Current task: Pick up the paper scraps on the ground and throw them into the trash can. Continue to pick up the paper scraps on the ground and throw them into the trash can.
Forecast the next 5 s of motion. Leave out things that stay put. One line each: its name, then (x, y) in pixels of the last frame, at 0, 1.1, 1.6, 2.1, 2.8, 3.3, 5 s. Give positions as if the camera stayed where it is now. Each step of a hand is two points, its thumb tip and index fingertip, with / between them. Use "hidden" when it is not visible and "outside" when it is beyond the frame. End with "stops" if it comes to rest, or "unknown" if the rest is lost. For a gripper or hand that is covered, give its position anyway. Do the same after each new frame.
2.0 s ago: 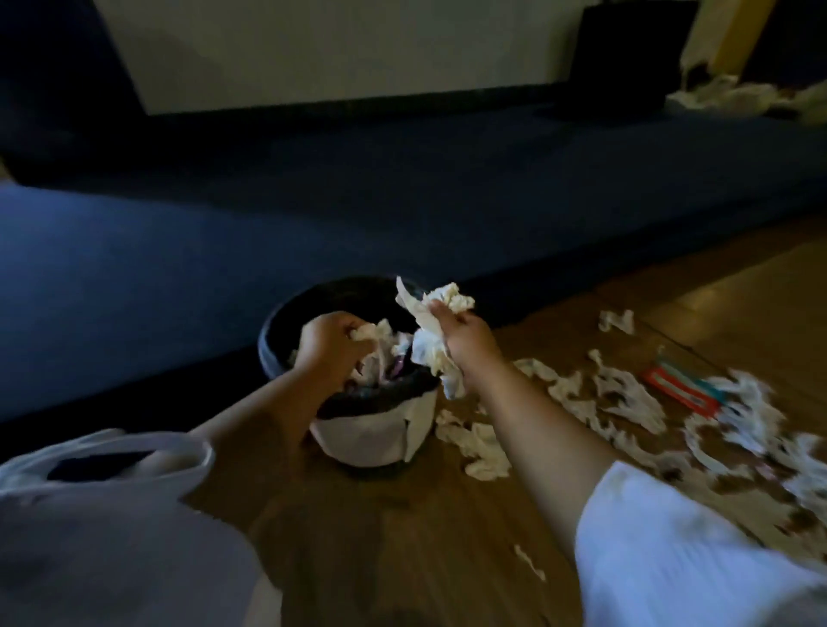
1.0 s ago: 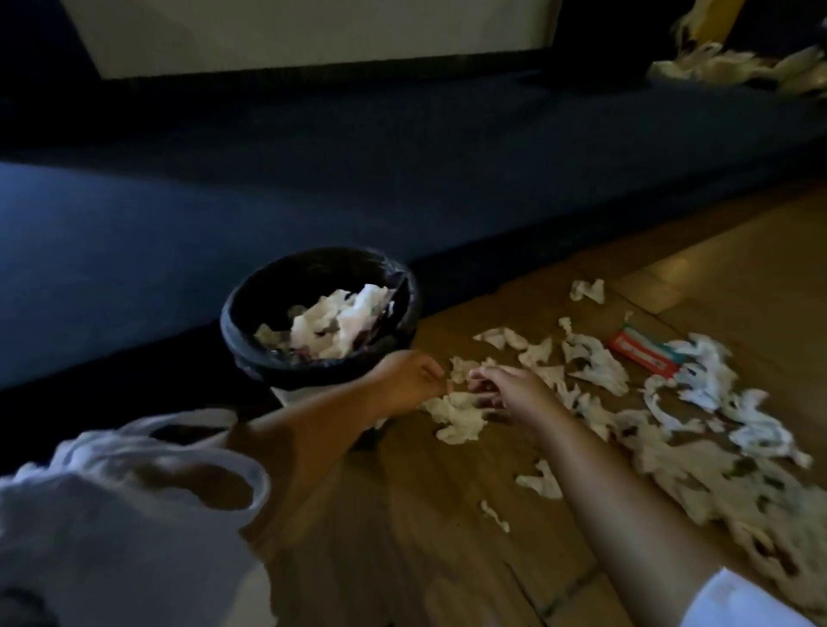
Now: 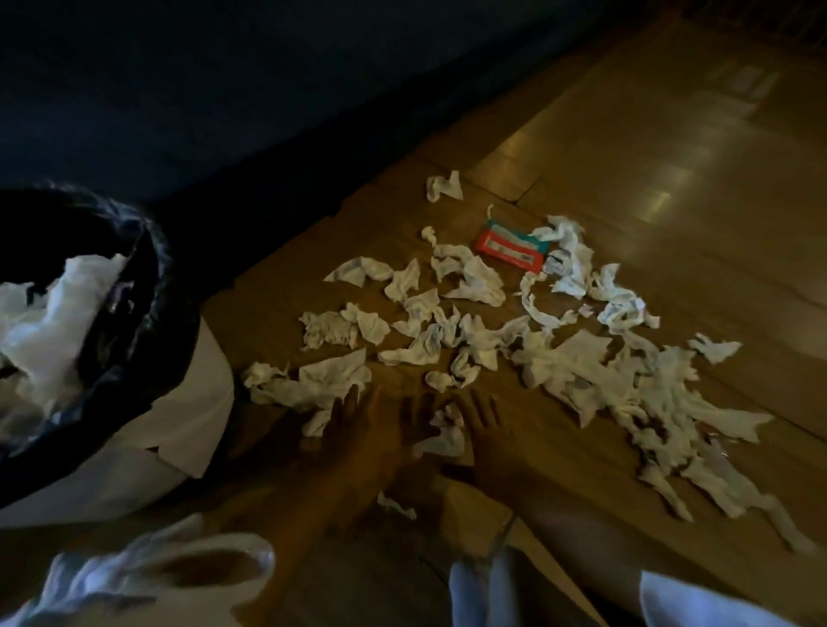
crumpled white tissue: (329, 381) (343, 387) (379, 408) (371, 391) outside outside hidden
bunch of white tissue scraps: (446, 340) (436, 339) (437, 358) (420, 365) (12, 191) outside hidden
bunch of white tissue pieces: (368, 323) (368, 323) (368, 323) (368, 323) hidden hidden (386, 323)
left hand: (419, 446)/(383, 396) (382, 420)/(333, 365) (380, 430)/(372, 398) (375, 400)/(368, 405) outside outside (335, 379)/(327, 374)
right hand: (434, 466)/(456, 392) (467, 332)/(472, 321) (412, 389)/(413, 365) (425, 357)/(427, 348) outside/(17, 159) outside (377, 342)/(368, 321)

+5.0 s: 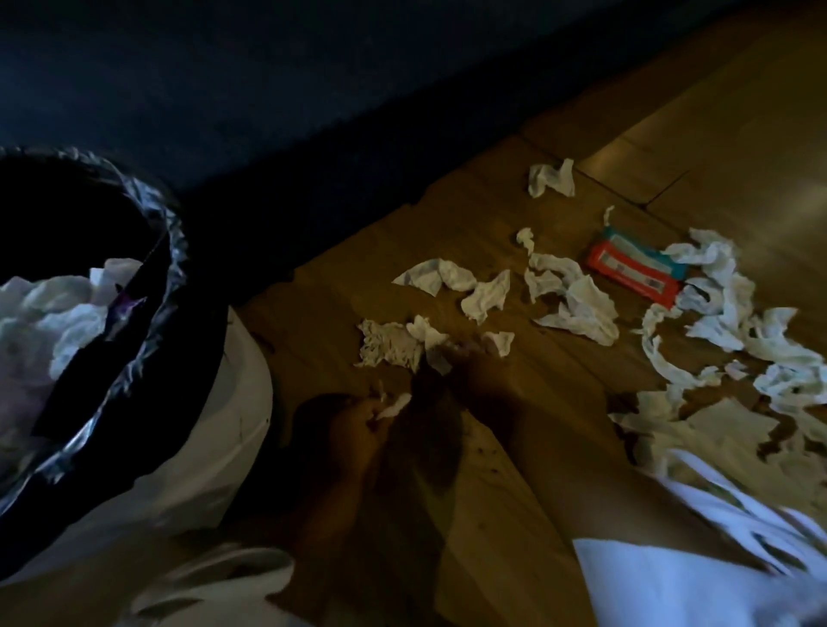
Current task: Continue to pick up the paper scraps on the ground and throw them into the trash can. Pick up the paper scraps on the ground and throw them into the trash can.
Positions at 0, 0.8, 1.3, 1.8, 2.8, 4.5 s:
wrinkled white tissue scraps: (389, 344) (446, 392) (486, 425) (476, 423) outside hidden
bunch of white tissue pieces: (459, 346) (558, 389) (626, 419) (564, 420) outside hidden

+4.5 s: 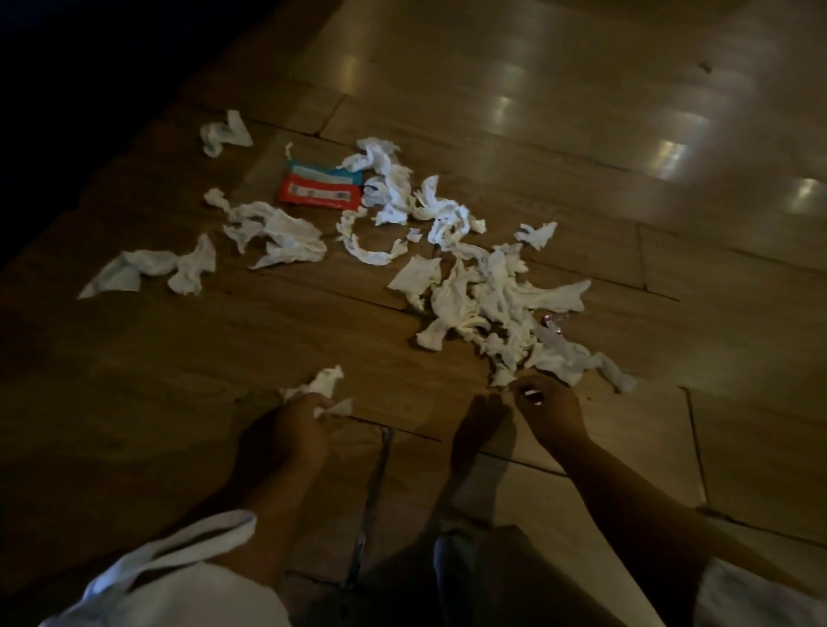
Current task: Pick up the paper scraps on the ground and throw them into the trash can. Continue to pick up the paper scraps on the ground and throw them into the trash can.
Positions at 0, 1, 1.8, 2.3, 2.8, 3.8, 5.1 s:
bunch of white tissue strips: (319, 389) (433, 362) (462, 333) (323, 378) hidden hidden hidden
bunch of torn white tissue: (558, 356) (543, 358) (528, 369) (414, 373) outside hidden hidden
left hand: (318, 416)/(326, 402) (431, 360)/(420, 348) (465, 351)/(453, 346) (344, 369)/(316, 348) outside unknown
right hand: (516, 397)/(510, 391) (545, 364)/(552, 356) (536, 388)/(544, 357) (409, 372)/(407, 350) outside outside (419, 305)/(400, 273)

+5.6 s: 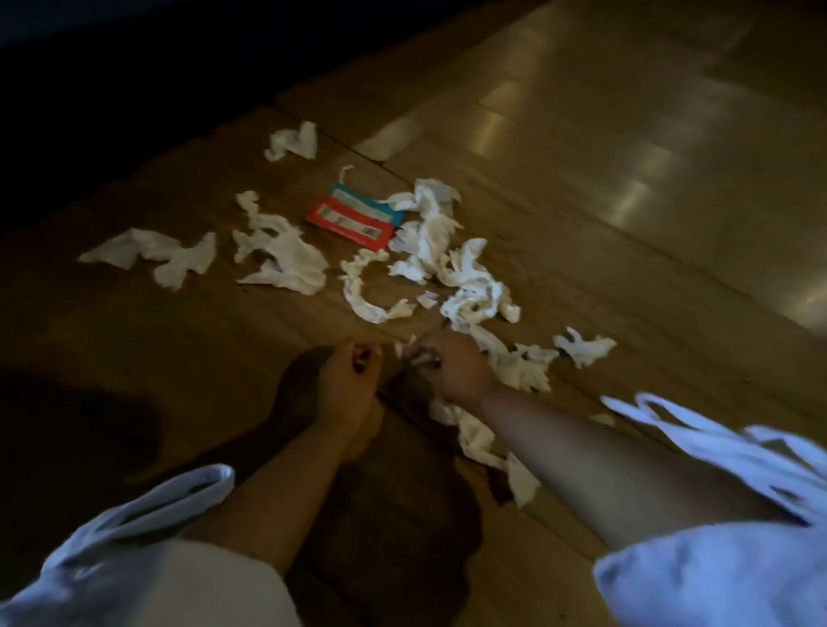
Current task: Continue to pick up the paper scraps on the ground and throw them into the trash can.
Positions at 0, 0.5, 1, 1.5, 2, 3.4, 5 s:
clump of white tissue scraps: (517, 365) (517, 365) (497, 393) (494, 382) (486, 367) outside hidden
ragged white tissue bunch: (491, 450) (575, 472) (552, 480) (569, 356) (547, 373) hidden hidden
left hand: (378, 347)/(372, 342) (510, 503)/(515, 450) (512, 490)/(496, 413) (473, 421)/(478, 391) (506, 405)/(509, 395) outside (311, 288)/(310, 273)
right hand: (417, 362)/(407, 358) (593, 415)/(579, 402) (557, 450)/(552, 439) (568, 346)/(569, 333) (568, 363)/(564, 356) outside (434, 316)/(421, 317)

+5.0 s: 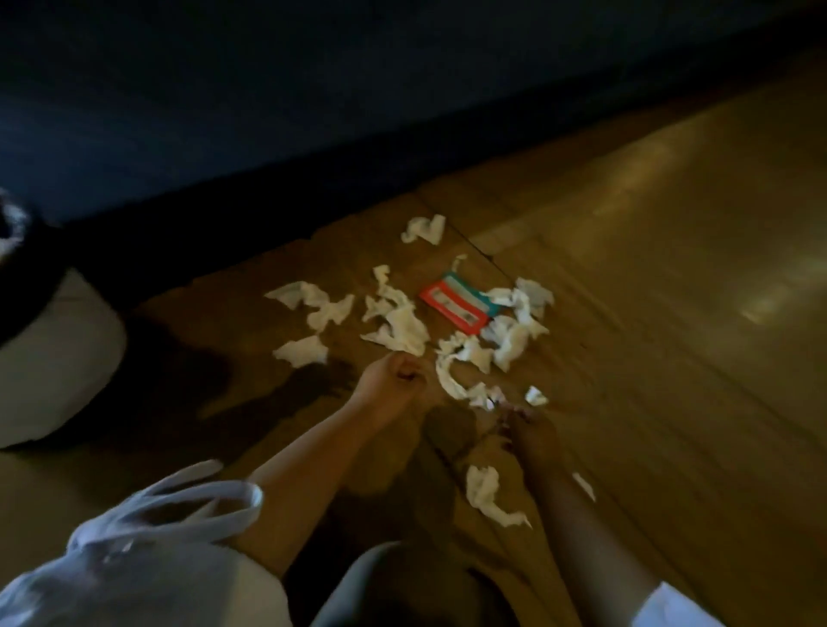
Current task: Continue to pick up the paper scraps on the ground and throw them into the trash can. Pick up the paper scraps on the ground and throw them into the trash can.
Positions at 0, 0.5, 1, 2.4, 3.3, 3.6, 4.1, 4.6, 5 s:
crumpled white tissue sheet: (402, 330) (402, 330) (402, 330) (409, 348) (401, 369) (287, 350) outside outside outside
twisted white tissue strip: (451, 376) (451, 376) (449, 378) (480, 380) (465, 401) (351, 360) outside outside outside
left hand: (419, 378)/(420, 364) (494, 498)/(500, 484) (394, 407)/(391, 397) (401, 376)/(406, 351) (394, 380)/(395, 369) (271, 358)/(272, 348) outside outside outside
right hand: (504, 414)/(494, 410) (551, 478)/(546, 472) (454, 403)/(451, 399) (485, 380)/(484, 365) (472, 407)/(469, 406) (349, 370)/(342, 361) outside outside outside

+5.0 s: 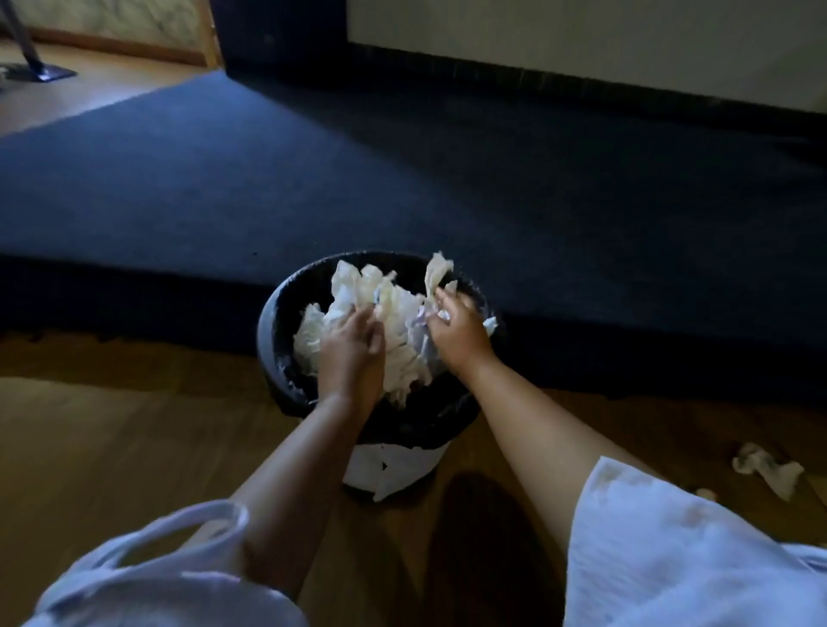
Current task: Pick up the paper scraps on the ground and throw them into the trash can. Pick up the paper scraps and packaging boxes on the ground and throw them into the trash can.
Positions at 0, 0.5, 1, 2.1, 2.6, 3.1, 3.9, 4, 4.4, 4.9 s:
red and teal packet: outside outside outside outside outside outside (794, 620) (789, 608) (713, 488) (468, 254)
crumpled white tissue sheet: (358, 293) (371, 309) (403, 336) hidden hidden hidden hidden hidden hidden hidden
twisted white tissue strip: (439, 284) (433, 335) (458, 355) hidden hidden hidden hidden hidden hidden hidden
folded white tissue scraps: (603, 470) (603, 470) (603, 470) (603, 470) (628, 489) (657, 511) (723, 581) (723, 582) (664, 520) (381, 263)
thin crumpled white tissue: (724, 558) (724, 558) (724, 558) (700, 554) (717, 558) (702, 547) outside outside (748, 518) (491, 282)
left hand: (381, 319)/(374, 304) (397, 324)/(381, 313) (686, 433)/(675, 406) (637, 553)/(636, 523) unknown
right hand: (428, 309)/(434, 292) (443, 321)/(437, 313) (744, 423)/(718, 420) (708, 577)/(694, 547) (731, 564)/(717, 545) (713, 549)/(705, 550) outside (819, 621)/outside (743, 507)/(740, 484) (484, 263)/(497, 255)

